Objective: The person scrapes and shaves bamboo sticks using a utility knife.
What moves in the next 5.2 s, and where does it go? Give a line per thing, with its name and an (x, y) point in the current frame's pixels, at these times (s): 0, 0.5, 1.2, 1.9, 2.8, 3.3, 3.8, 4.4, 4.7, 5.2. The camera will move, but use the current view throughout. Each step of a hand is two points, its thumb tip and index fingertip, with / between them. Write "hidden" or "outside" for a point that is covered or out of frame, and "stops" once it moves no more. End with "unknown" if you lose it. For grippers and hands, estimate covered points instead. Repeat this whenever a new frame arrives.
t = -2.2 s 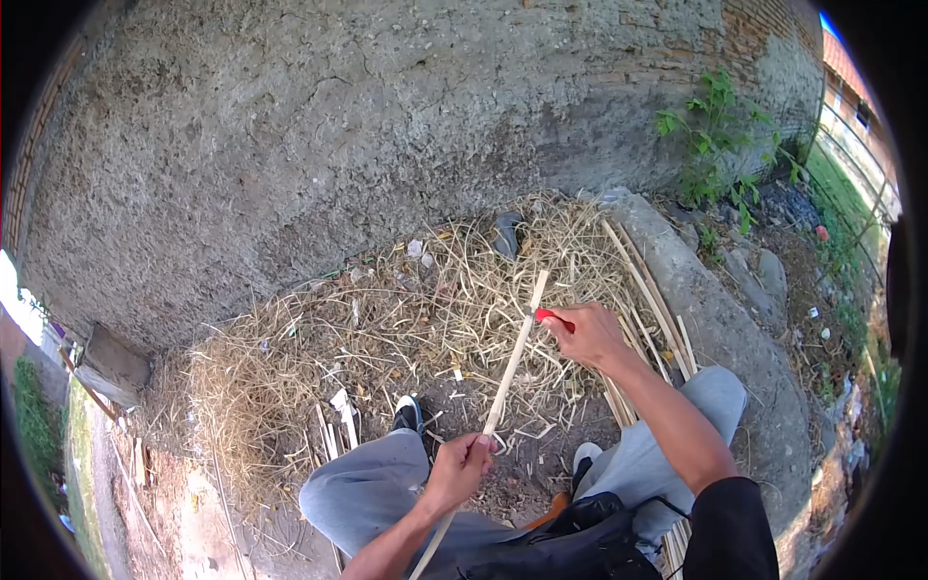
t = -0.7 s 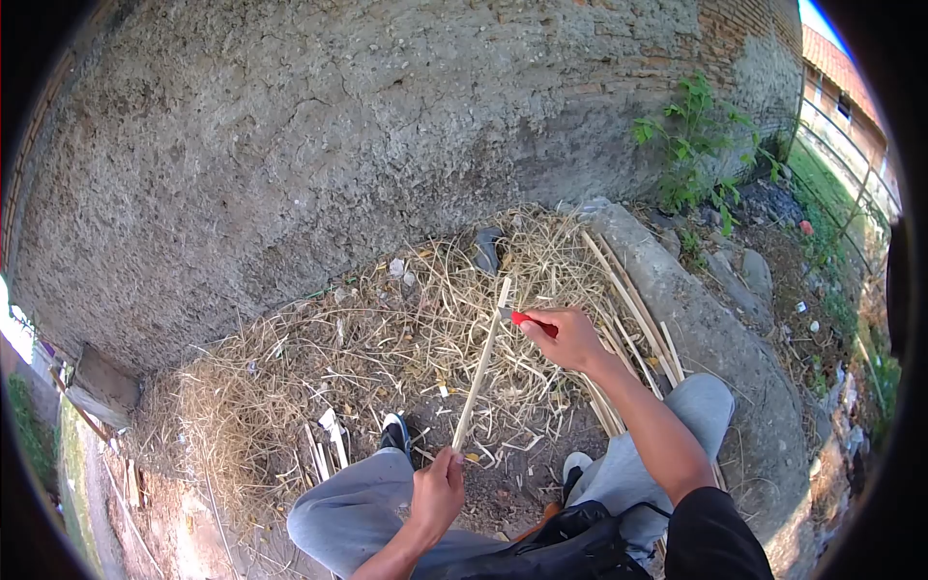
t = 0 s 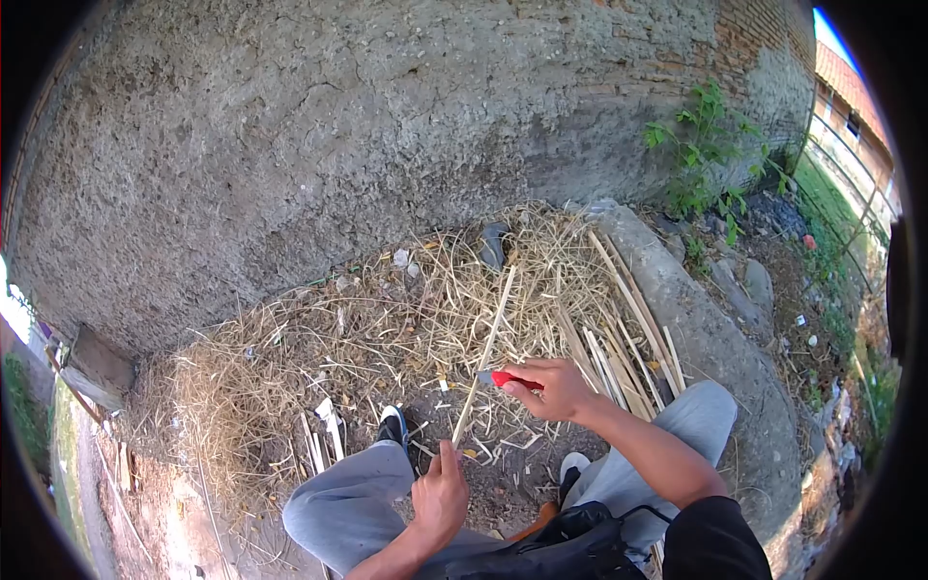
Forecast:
long bamboo strip: (465, 412) (465, 408) (468, 413) (479, 421) (473, 411) (479, 418) (471, 422) (471, 392) (473, 388) (472, 383)
red utility knife: (509, 380) (504, 386) (501, 388) (524, 347) (503, 395) (514, 373) (595, 309) (499, 399) (494, 401) (492, 394)
left hand: (460, 460)/(449, 446) (455, 466)/(442, 440) (455, 454)/(455, 451) (470, 461)/(467, 468) (460, 440)/(474, 450) (467, 447)/(480, 460) (460, 453)/(470, 464) (467, 421)/(478, 428) (468, 424)/(473, 435) (468, 423)/(475, 436)
right hand: (507, 389)/(507, 368) (504, 394)/(503, 376) (501, 398)/(501, 381) (526, 352)/(529, 342) (505, 403)/(506, 388) (517, 377)/(519, 363) (597, 309)/(603, 317) (500, 406)/(500, 391) (494, 409)/(496, 391) (492, 400)/(494, 384)

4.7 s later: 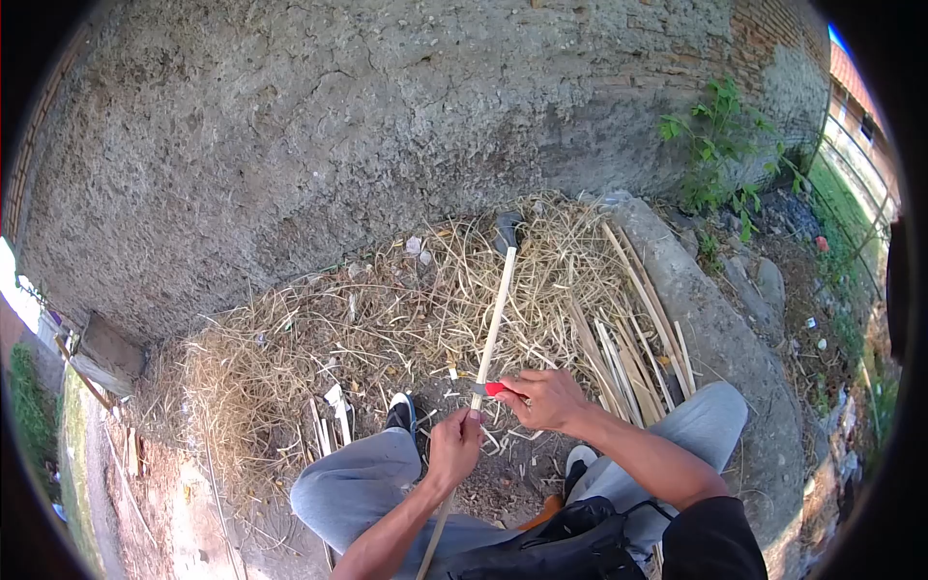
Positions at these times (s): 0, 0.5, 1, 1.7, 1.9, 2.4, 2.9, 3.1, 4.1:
long bamboo strip: (481, 377) (481, 371) (469, 363) (481, 377) (481, 376) (481, 379) (490, 393) (487, 402) (474, 397)
red utility knife: (502, 390) (500, 383) (561, 329) (508, 360) (507, 366) (506, 362) (525, 333) stops
left hand: (475, 412)/(480, 424) (475, 412)/(482, 425) (462, 403)/(474, 412) (479, 394)/(491, 406) (479, 391)/(491, 404) (478, 395)/(487, 408) (485, 421)/(490, 434) (481, 435)/(483, 449) (462, 437)/(465, 454)
right hand: (502, 398)/(504, 380) (500, 390)/(502, 373) (550, 336)/(562, 332) (522, 360)/(526, 365) (517, 364)/(522, 364) (518, 364)/(522, 367) (536, 334)/(539, 337) (539, 329)/(543, 332) (538, 340)/(542, 340)

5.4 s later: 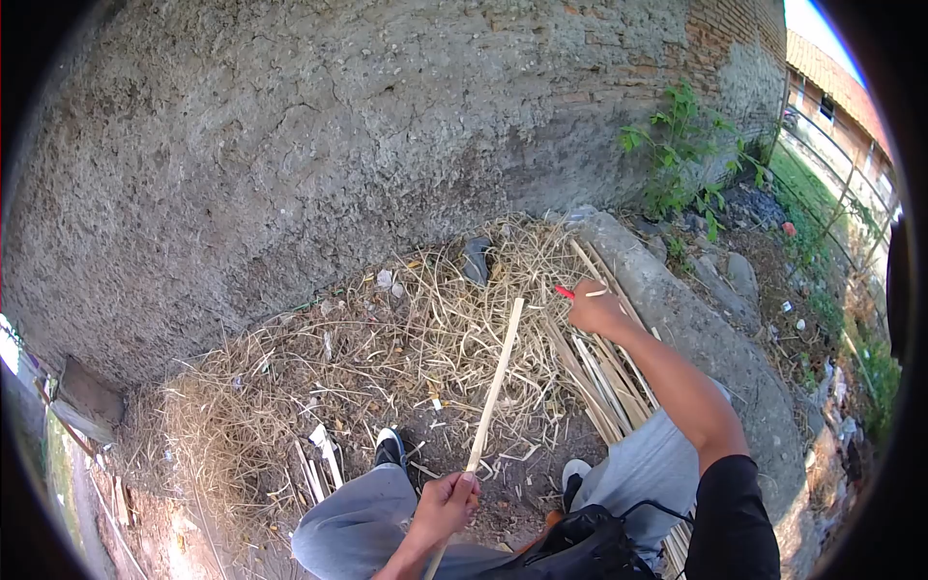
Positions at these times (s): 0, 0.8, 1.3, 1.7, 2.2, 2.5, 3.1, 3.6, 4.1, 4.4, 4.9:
long bamboo strip: (483, 428) (499, 422) (509, 420) (513, 421) (510, 415) (500, 407) (510, 394) (483, 400) (480, 411) (490, 417) (487, 405)
red utility knife: (568, 294) (569, 322) (575, 313) (577, 311) (573, 312) (546, 351) (550, 330) (512, 379) (503, 371) (556, 306) (517, 376)
left hand: (469, 474)/(477, 492) (488, 472)/(490, 475) (497, 475)/(492, 461) (504, 477)/(495, 459) (502, 476)/(507, 462) (493, 455)/(506, 445) (497, 455)/(510, 459) (477, 451)/(485, 453) (482, 459)/(483, 467) (478, 471)/(487, 477) (474, 450)/(486, 467)
right hand: (578, 309)/(583, 301) (542, 308)/(536, 316) (544, 307)/(541, 309) (548, 303)/(540, 308) (543, 300)/(538, 304) (511, 354)/(509, 360) (517, 328)/(520, 339) (520, 384)/(527, 382) (520, 363)/(524, 367) (564, 313)/(569, 310) (530, 377)/(533, 377)

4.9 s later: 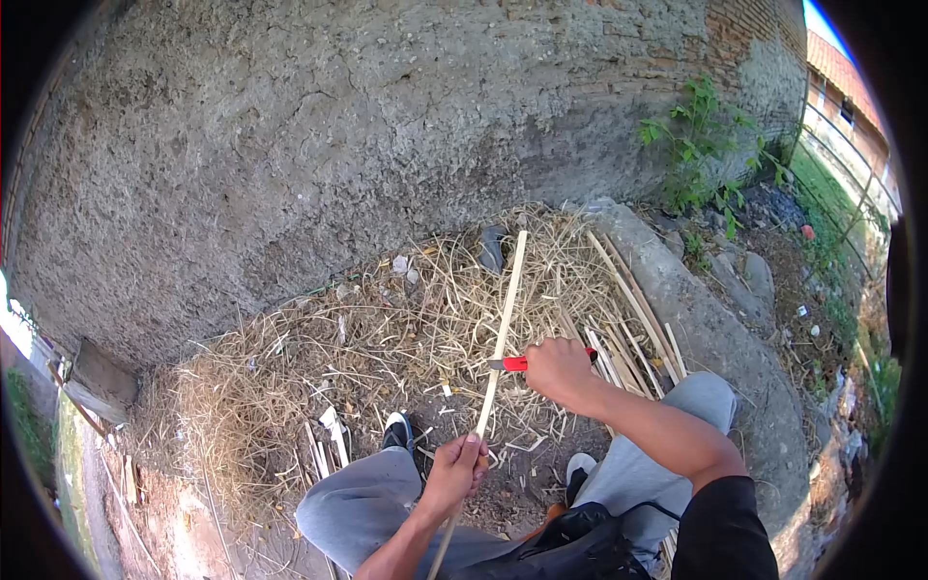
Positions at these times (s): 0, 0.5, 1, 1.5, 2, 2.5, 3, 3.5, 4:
long bamboo strip: (490, 391) (495, 409) (517, 414) (491, 398) (490, 398) (510, 419) (502, 406) (499, 411) (517, 428)
red utility knife: (522, 364) (529, 350) (577, 308) (542, 340) (519, 371) (559, 322) (544, 345) (531, 364) (575, 320)
left hand: (474, 436)/(485, 454) (484, 456)/(492, 473) (490, 473)/(496, 493) (476, 448)/(484, 465) (477, 442)/(486, 462) (487, 475)/(492, 495) (482, 455)/(488, 470) (481, 463)/(490, 479) (491, 477)/(498, 497)
right hand: (535, 366)/(539, 365) (542, 350)/(546, 354) (588, 307)/(590, 310) (552, 345)/(556, 344) (534, 375)/(538, 377) (570, 324)/(571, 327) (558, 350)/(563, 351) (546, 365)/(550, 368) (584, 315)/(587, 318)

